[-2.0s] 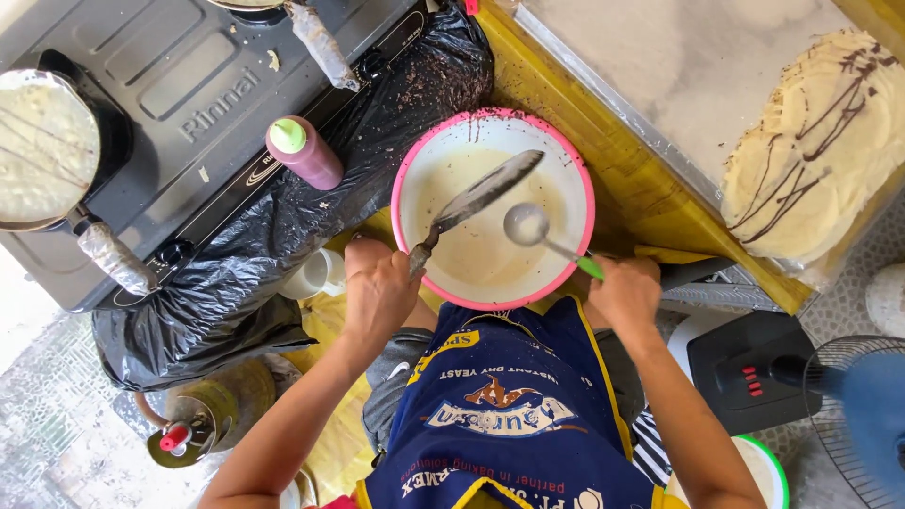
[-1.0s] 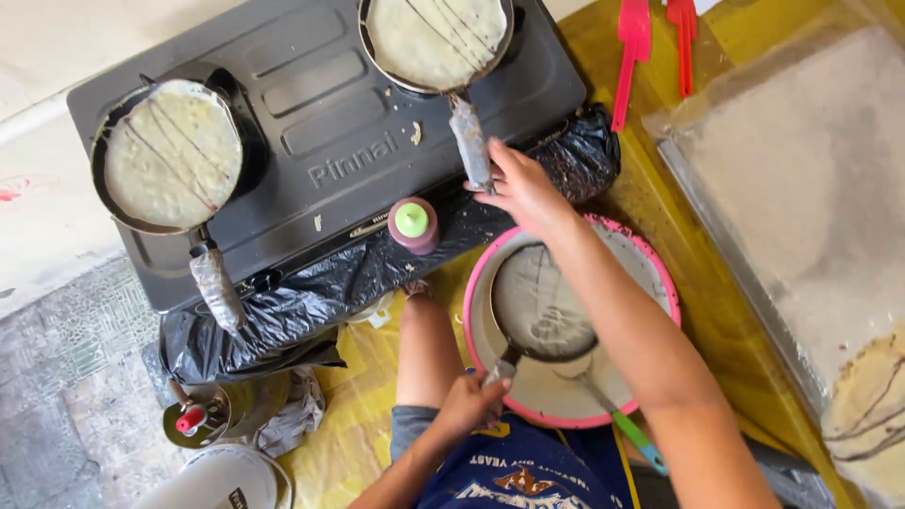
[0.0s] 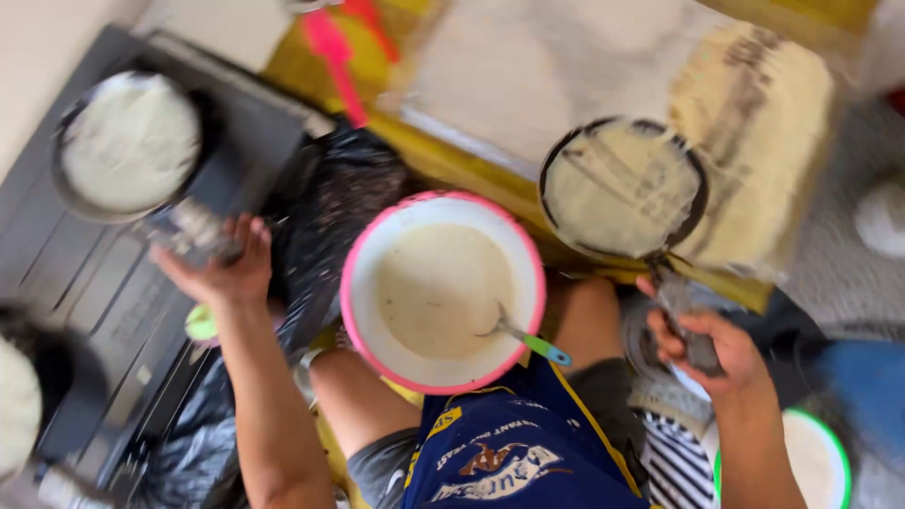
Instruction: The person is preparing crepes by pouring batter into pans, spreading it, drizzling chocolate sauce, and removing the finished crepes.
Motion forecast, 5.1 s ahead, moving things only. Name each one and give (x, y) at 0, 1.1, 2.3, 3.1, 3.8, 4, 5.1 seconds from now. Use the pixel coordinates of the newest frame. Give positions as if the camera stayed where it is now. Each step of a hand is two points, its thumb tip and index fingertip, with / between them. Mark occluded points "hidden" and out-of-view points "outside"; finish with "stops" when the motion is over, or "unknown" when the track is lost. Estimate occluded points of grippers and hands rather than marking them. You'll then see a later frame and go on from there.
small black frying pan with wrapped handle: (624, 188) (753, 88) (261, 379) (418, 348) (171, 422) (349, 347) (382, 311)
metal ladle with green handle: (519, 335) (519, 335) (519, 335) (519, 335) (508, 337) (505, 337) (462, 306)
chocolate sauce squeeze bottle with green cap: (212, 324) (212, 324) (385, 357) (550, 370) (250, 306) stops
crepe with chocolate stripes: (622, 188) (715, 159) stops
left hand: (156, 249)/(225, 226) (454, 368)/(460, 369) (334, 476)/(339, 496) (438, 428)/(427, 459) outside (368, 461)/(354, 481) (381, 378)/(384, 400)
right hand: (687, 323)/(645, 290) (760, 183)/(813, 139) (347, 397)/(371, 316) (498, 386)/(518, 339) (281, 350)/(283, 273) (524, 352)/(521, 343) (554, 336)/(525, 317)

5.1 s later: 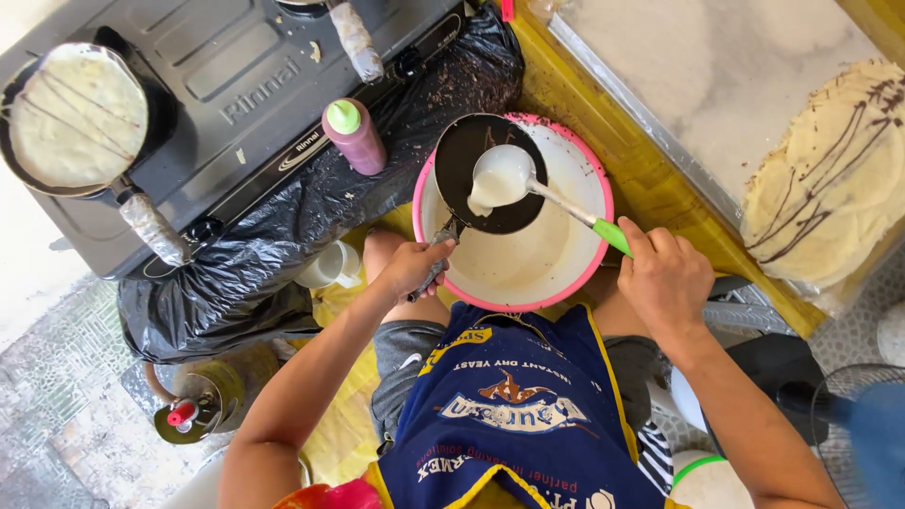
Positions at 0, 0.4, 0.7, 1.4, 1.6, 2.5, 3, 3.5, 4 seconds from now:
small black frying pan with wrapped handle: (489, 174) (477, 164) (489, 134) (551, 200) (559, 192) (549, 195) (531, 201) (506, 193) (527, 179)
metal ladle with green handle: (560, 202) (575, 148) (578, 177) (605, 194) (651, 186) (647, 183) (572, 268) (558, 271) (586, 278)
left hand: (454, 243)/(445, 267) (444, 256)/(454, 281) (485, 255)/(486, 273) (500, 266)/(484, 284) (496, 278)/(488, 295) (481, 285)/(473, 301) (449, 277)/(421, 277) (459, 272)/(437, 283) (466, 274)/(473, 290)
right hand: (641, 256)/(623, 227) (653, 213)/(640, 184) (666, 222)/(648, 208) (649, 255)/(659, 228) (695, 263)/(709, 233) (685, 254)/(711, 230) (601, 296)/(591, 284) (575, 286)/(588, 260) (125, 201)/(125, 222)

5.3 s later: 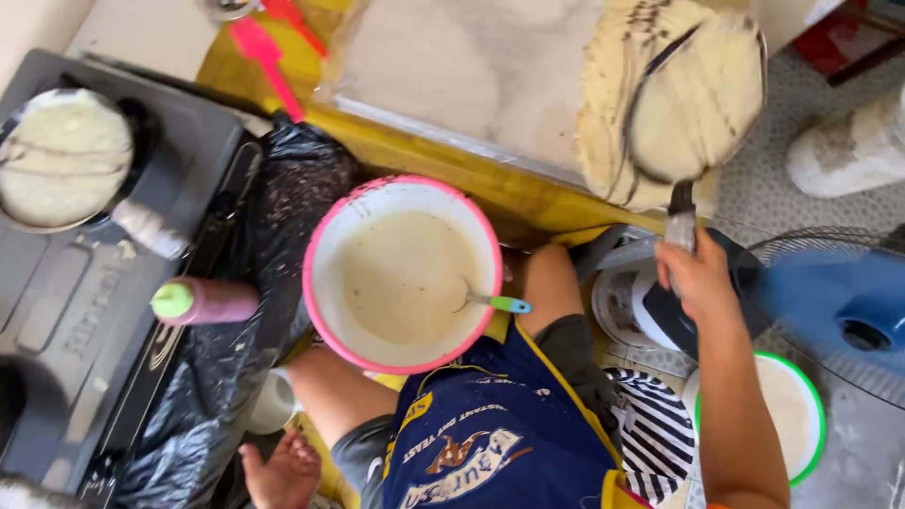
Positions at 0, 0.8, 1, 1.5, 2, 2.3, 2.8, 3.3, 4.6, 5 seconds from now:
small black frying pan with wrapped handle: (696, 99) (588, 32) (270, 193) (88, 446) (310, 325) (395, 292) (329, 290) (30, 508) (353, 264) (318, 261)
metal ladle with green handle: (485, 300) (485, 300) (485, 300) (485, 300) (485, 300) (485, 300) (485, 300) (485, 300) (405, 278) (370, 250)
chocolate sauce squeeze bottle with green cap: (205, 301) (205, 301) (205, 301) (205, 296) (410, 329) (473, 301) (418, 264) (184, 319) (191, 317) (191, 317)
crepe with chocolate stripes: (696, 99) (626, 114) stops
left hand: (236, 445)/(294, 431) (400, 331)/(409, 321) (452, 331)/(433, 291) outside (341, 424)/(348, 439) (403, 389)/(405, 402) (345, 403)/(346, 426) outside (346, 349)/(352, 371) (321, 347)/(340, 366)
right hand: (657, 246)/(668, 249) (588, 174)/(587, 177) (423, 294)/(405, 298) (200, 343)/(205, 259) (366, 378)/(377, 314) (438, 346)/(445, 289) (376, 277)/(388, 238) (180, 363)/(169, 279) (500, 280)/(469, 261) (469, 251)/(438, 236)

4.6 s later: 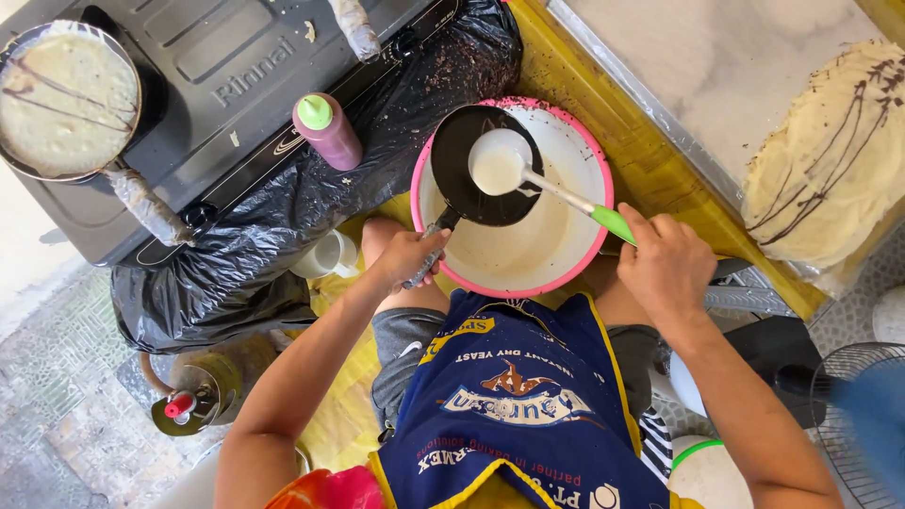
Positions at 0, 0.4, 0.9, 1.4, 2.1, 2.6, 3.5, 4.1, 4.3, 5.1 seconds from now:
small black frying pan with wrapped handle: outside outside outside outside outside outside outside outside outside (858, 150)
small black frying pan with wrapped handle: (486, 165) (457, 145) (483, 96) (534, 182) (549, 172) (529, 176) (486, 180) outside outside outside
metal ladle with green handle: (561, 195) (566, 147) (572, 164) (586, 176) (605, 163) (576, 246) (584, 255) stops
crepe with chocolate stripes: outside outside outside outside outside outside outside outside outside (784, 110)
left hand: (450, 235)/(441, 258) (431, 220)/(434, 248) (475, 218)/(479, 235) (500, 238)/(489, 263) (501, 259)/(496, 277) (451, 259)/(423, 259) (467, 255)/(461, 272) (369, 4)/(384, 33) outside/(373, 13) (488, 202)/(519, 235)
right hand: (638, 246)/(624, 213) (642, 200)/(625, 170) (662, 227)/(642, 197) (641, 240)/(645, 206) (653, 238)/(666, 204) (603, 270)/(599, 260) (457, 74)/(448, 64) outside (667, 117)/(633, 106) (808, 262)/(868, 240)

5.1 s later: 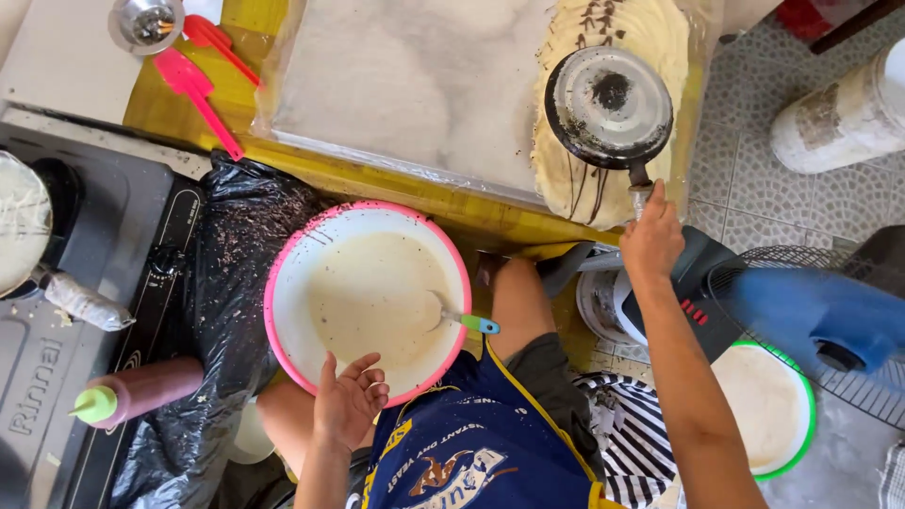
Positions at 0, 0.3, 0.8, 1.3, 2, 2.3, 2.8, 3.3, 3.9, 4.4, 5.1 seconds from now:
small black frying pan with wrapped handle: (609, 106) (612, 79) (78, 366) outside (378, 328) (347, 334) outside (42, 461) (204, 338) (213, 344) (294, 331)
metal ladle with green handle: (458, 317) (458, 317) (458, 317) (458, 317) (458, 317) (458, 317) (458, 317) (458, 317) (458, 317) (458, 317) (444, 303)
chocolate sauce squeeze bottle with green cap: (141, 390) (141, 390) (153, 384) (164, 379) (434, 345) (444, 360) (132, 381) hidden hidden (103, 422) (103, 422)
crepe with chocolate stripes: (511, 134) (582, 135) (582, 135) (582, 135) (582, 135) (582, 135) (582, 135) (582, 135) (612, 116) (595, 116) (595, 116)
left hand: (328, 354)/(377, 358) (361, 359)/(394, 363) (298, 441)/(280, 410) outside (396, 428)/(397, 432) (371, 436)/(370, 448) outside outside (318, 473)/(325, 473) (318, 481)/(326, 482) (315, 442)/(305, 469)
right hand: (635, 219)/(662, 181) (645, 204)/(667, 166) (277, 405)/(275, 428) (155, 409)/(152, 343) (416, 378)/(426, 315) (419, 382)/(441, 333) (151, 409)/(131, 354) (431, 221)/(444, 191) (634, 143)/(638, 165) (645, 167)/(642, 152) (483, 295)/(486, 296)

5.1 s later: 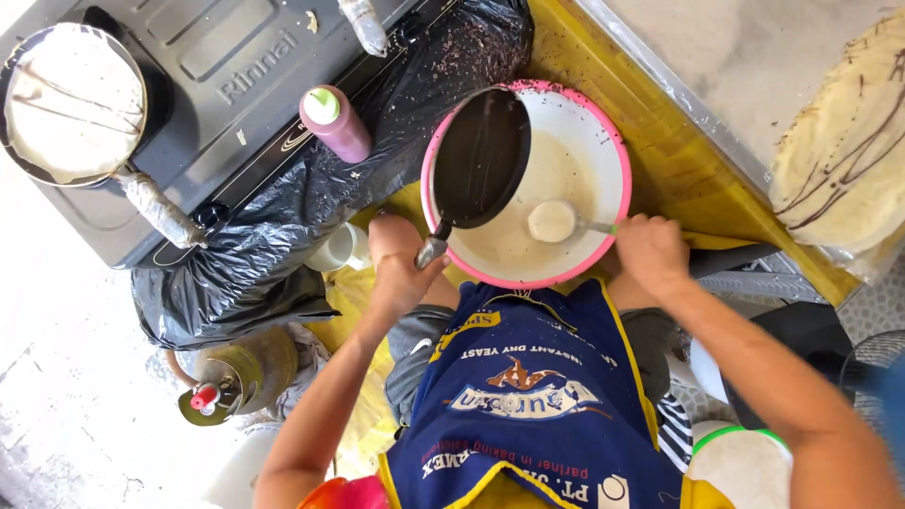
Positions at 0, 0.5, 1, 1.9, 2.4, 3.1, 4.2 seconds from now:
small black frying pan with wrapped handle: (481, 158) (489, 160) (469, 131) (542, 174) (557, 156) (512, 163) (501, 171)
metal ladle with green handle: (587, 225) (593, 199) (580, 134) (593, 166) (637, 165) (607, 221) hidden
left hand: (448, 262)/(421, 280) (449, 239)/(442, 252) (444, 211)/(442, 238) (505, 234)/(495, 258) (505, 260)/(496, 271) (457, 252)/(431, 254) (471, 248)/(455, 255)
right hand: (633, 236)/(633, 239) (656, 244)/(658, 214) (648, 188)/(641, 160) (645, 225)/(657, 194) (686, 233)/(706, 208) (641, 258)/(647, 237) (448, 252)/(442, 236)

